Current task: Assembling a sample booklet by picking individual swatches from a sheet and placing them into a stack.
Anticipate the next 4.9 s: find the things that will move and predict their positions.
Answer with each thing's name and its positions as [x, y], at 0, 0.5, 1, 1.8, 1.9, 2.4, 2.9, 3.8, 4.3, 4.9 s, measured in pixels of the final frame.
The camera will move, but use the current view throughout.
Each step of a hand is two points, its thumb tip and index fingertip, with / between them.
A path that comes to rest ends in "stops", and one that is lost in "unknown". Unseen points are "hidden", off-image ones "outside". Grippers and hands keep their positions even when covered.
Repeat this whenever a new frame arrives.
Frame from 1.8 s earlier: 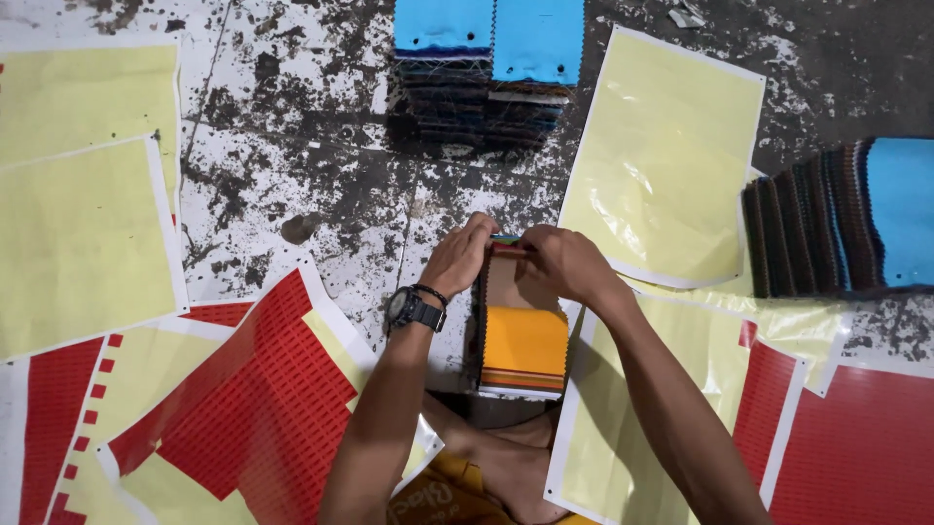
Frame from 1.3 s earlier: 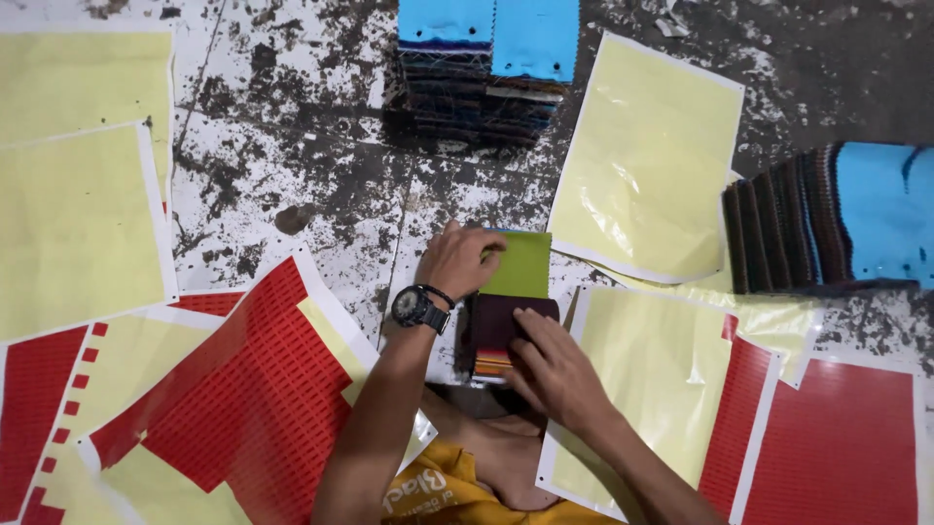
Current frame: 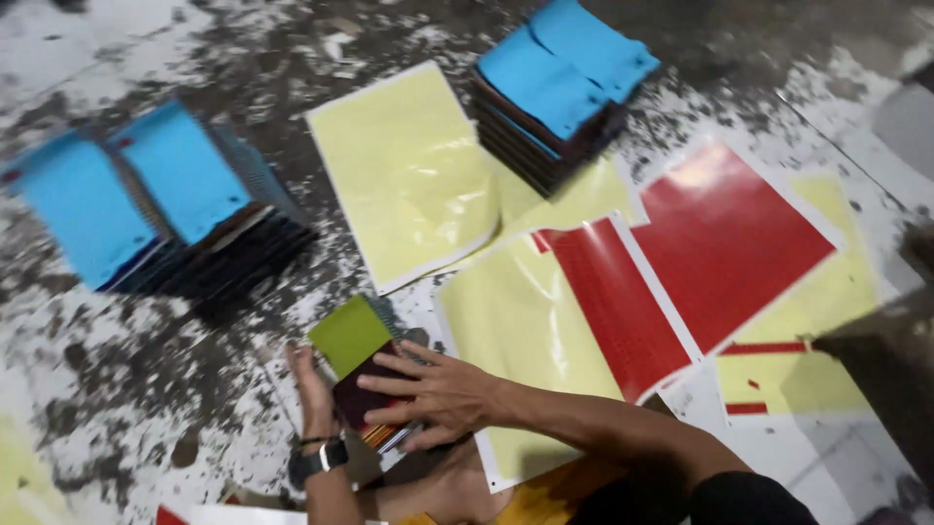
multicolored fabric swatch booklet: [365, 376] [384, 367] stops
mostly peeled red sticker sheet: [562, 335] [562, 335] [588, 336] [586, 334] [584, 336] [577, 336] [580, 341] [561, 312] stops
small red sticker: hidden hidden hidden hidden hidden hidden hidden [503, 264] [382, 331] [310, 320]
small red sticker: hidden hidden hidden hidden hidden [542, 267] [509, 269] [466, 272] [334, 329] hidden
small red sticker: hidden hidden [547, 248] [527, 263] [521, 261] [518, 253] [495, 263] [436, 264] [320, 313] hidden
left hand: [307, 350]/[288, 344] [531, 289]/[528, 268] [538, 281]/[525, 268] [529, 270]/[525, 267] [526, 272]/[520, 266] [542, 271]/[515, 256] [528, 285]/[495, 269] [490, 296]/[436, 270] [347, 350]/[366, 334] [290, 353]/[271, 337]
right hand: [407, 448]/[369, 418] [539, 267]/[555, 258] [550, 258]/[551, 253] [546, 253]/[548, 251] [550, 250]/[550, 253] [558, 264]/[566, 246] [532, 254]/[536, 252] [512, 282]/[508, 264] [393, 327]/[380, 322] [322, 317]/[321, 315]

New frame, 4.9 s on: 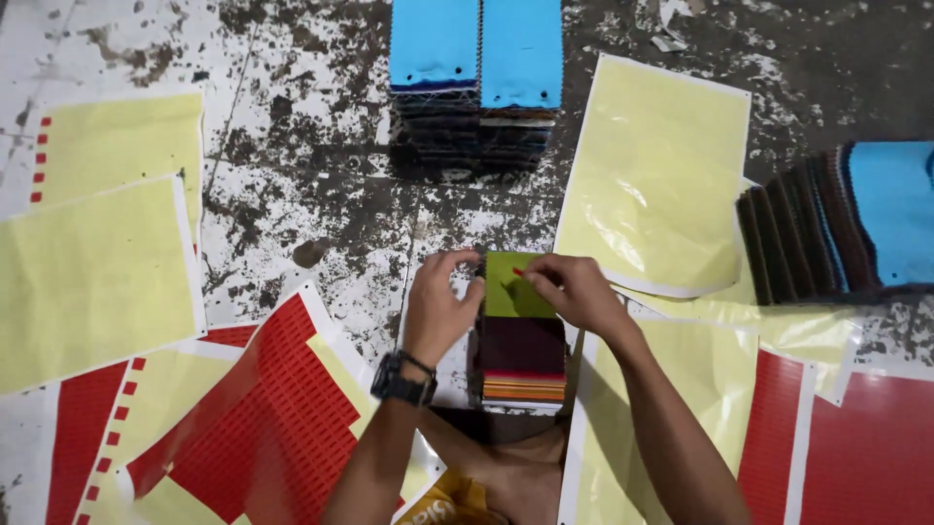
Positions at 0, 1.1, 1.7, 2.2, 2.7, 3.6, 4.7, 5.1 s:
multicolored fabric swatch booklet: [521, 327] [530, 354] [532, 346] stops
small red sticker: hidden hidden hidden hidden hidden [481, 272] [501, 272] hidden
left hand: [480, 280]/[475, 252] [501, 282]/[488, 264] [479, 284]/[488, 259] [481, 286]/[490, 260] [480, 279]/[499, 273] [460, 278]/[470, 250] [470, 279]/[486, 272] [483, 278]/[495, 278]
right hand: [534, 280]/[529, 275] [522, 291]/[518, 269] [512, 311]/[514, 295] [514, 283]/[512, 280] [511, 281]/[512, 280] [521, 313]/[518, 289] [511, 280]/[510, 280] [523, 280]/[516, 259]

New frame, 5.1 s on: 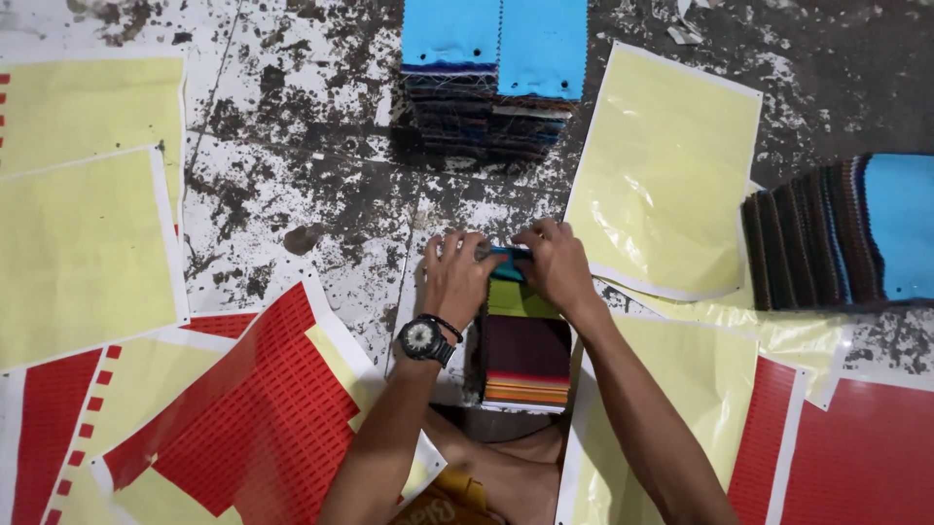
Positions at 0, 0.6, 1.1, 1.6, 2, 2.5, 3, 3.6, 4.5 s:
multicolored fabric swatch booklet: [525, 330] [527, 330] [526, 329] [524, 335] [526, 342] [524, 340] [515, 333] [509, 339] [548, 284]
curled, mostly full red sticker sheet: [269, 420] [269, 420] [269, 420] [269, 420] [269, 420] [269, 420] [269, 420] [269, 420] [320, 384]
small red sticker: hidden [481, 261] [503, 260] [499, 264] [499, 266] [499, 270] hidden hidden hidden
left hand: [484, 260]/[495, 261] [463, 261]/[476, 233] [490, 263]/[509, 238] [467, 275]/[485, 265] [480, 277]/[499, 274] [466, 278]/[476, 269] [487, 279]/[494, 279] [495, 283]/[504, 277] [375, 394]/[349, 345]
right hand: [522, 263]/[517, 241] [515, 287]/[513, 273] [517, 271]/[514, 268] [514, 270]/[514, 269] [516, 281]/[516, 269] [525, 266]/[531, 273] [523, 322]/[522, 318] [525, 308]/[529, 309] [417, 346]/[427, 343]

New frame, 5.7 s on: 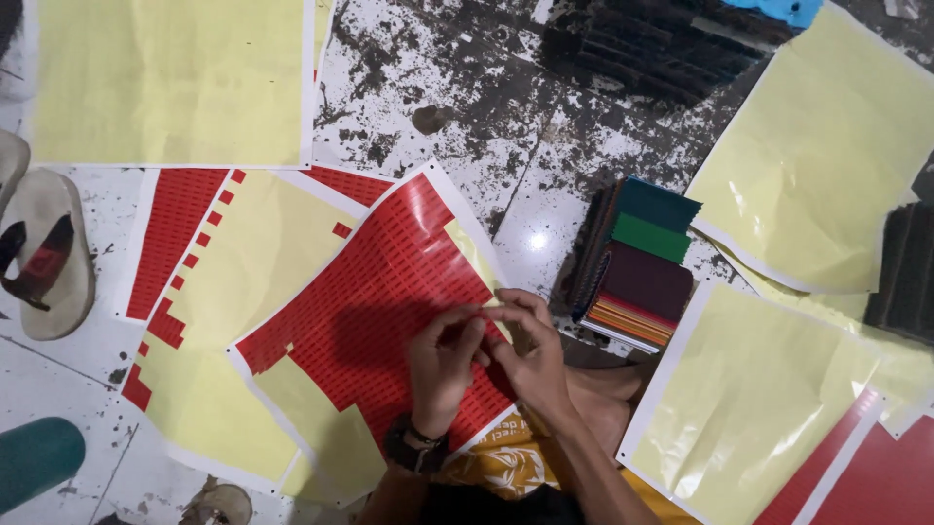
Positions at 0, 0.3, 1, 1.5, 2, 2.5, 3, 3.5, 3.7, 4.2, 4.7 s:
curled, mostly full red sticker sheet: [382, 332] [388, 337] [390, 334] [394, 329] [401, 332] [403, 328] [405, 328] [406, 318] [406, 321] [408, 329] [414, 322]
left hand: [480, 328]/[483, 311] [470, 323]/[471, 309] [469, 303]/[451, 284] [480, 314]/[448, 275] [463, 293]/[433, 261] [463, 291]/[439, 264] [465, 288]/[446, 265] [476, 297]/[429, 261] [457, 285]/[421, 259] [465, 284]/[444, 261] [479, 290]/[437, 257]
right hand: [495, 345]/[482, 319] [484, 310]/[502, 296] [480, 300]/[496, 282] [492, 303]/[498, 292] [480, 288]/[497, 273] [483, 281]/[490, 277] [485, 282]/[491, 277] [494, 282]/[489, 281] [475, 283]/[500, 254] [490, 286]/[500, 272] [493, 304]/[492, 281]

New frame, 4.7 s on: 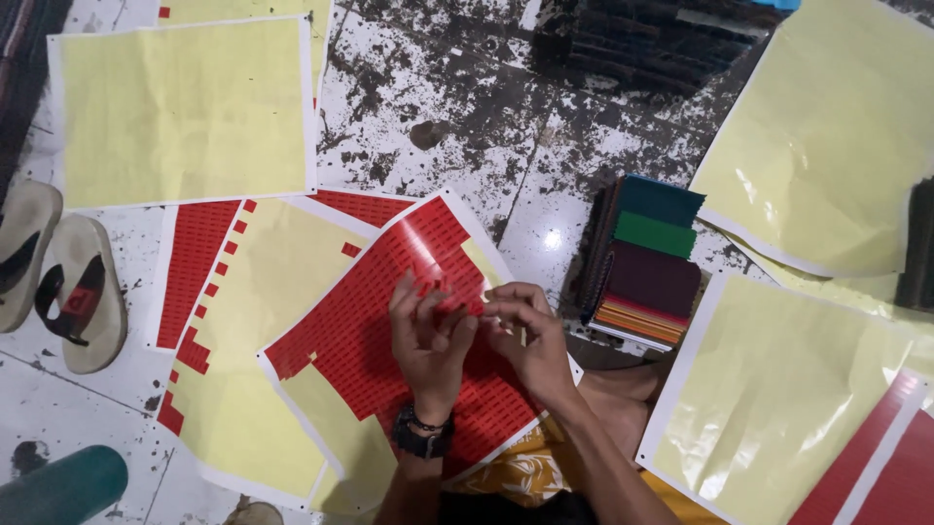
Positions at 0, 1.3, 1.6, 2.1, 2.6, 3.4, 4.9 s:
multicolored fabric swatch booklet: [645, 262] [645, 262] [645, 262] [645, 262] [645, 262] [645, 262] [607, 297]
small red sticker: hidden hidden hidden hidden hidden [681, 294] [601, 223]
left hand: [471, 316]/[428, 287] [416, 307]/[418, 288] [406, 315]/[408, 289] [400, 309]/[414, 275] [504, 293]/[540, 281] [619, 298]/[618, 272] [566, 226]/[585, 212]
right hand: [485, 330]/[483, 307] [437, 360]/[457, 318] [474, 299]/[491, 285] [490, 288]/[498, 289] [572, 348]/[580, 326] [691, 312]/[688, 308] [619, 235]/[619, 224]

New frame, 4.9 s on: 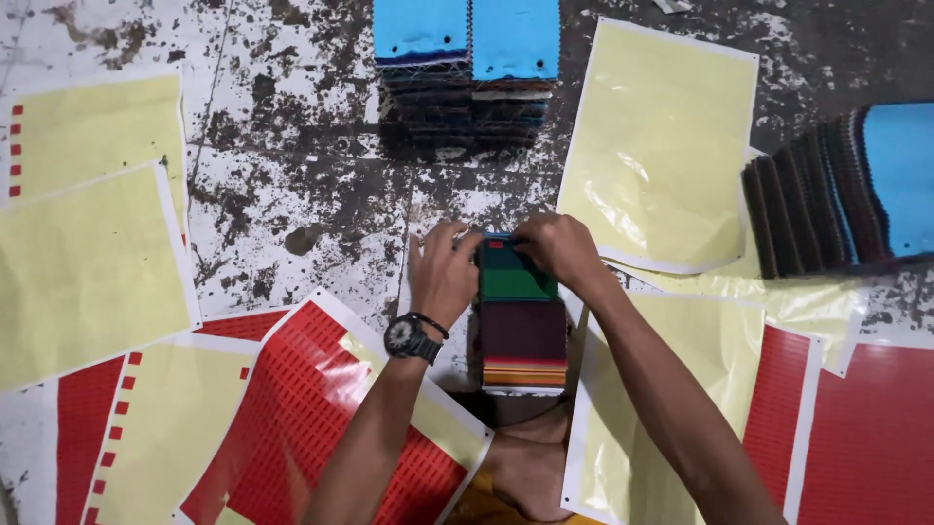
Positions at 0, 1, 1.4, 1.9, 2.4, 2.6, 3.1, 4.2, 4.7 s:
left hand: [464, 256]/[477, 239] [477, 266]/[491, 229] [471, 255]/[491, 246] [464, 256]/[480, 242] [470, 260]/[480, 232] [474, 260]/[487, 234] [464, 257]/[479, 246] [465, 246]/[476, 223] [480, 249]/[495, 229]
right hand: [519, 251]/[516, 241] [516, 256]/[512, 257] [511, 247]/[512, 248] [520, 249]/[516, 239] [514, 265]/[505, 255] [508, 265]/[505, 261] [508, 247]/[509, 249] [520, 280]/[510, 272] [517, 265]/[512, 263]

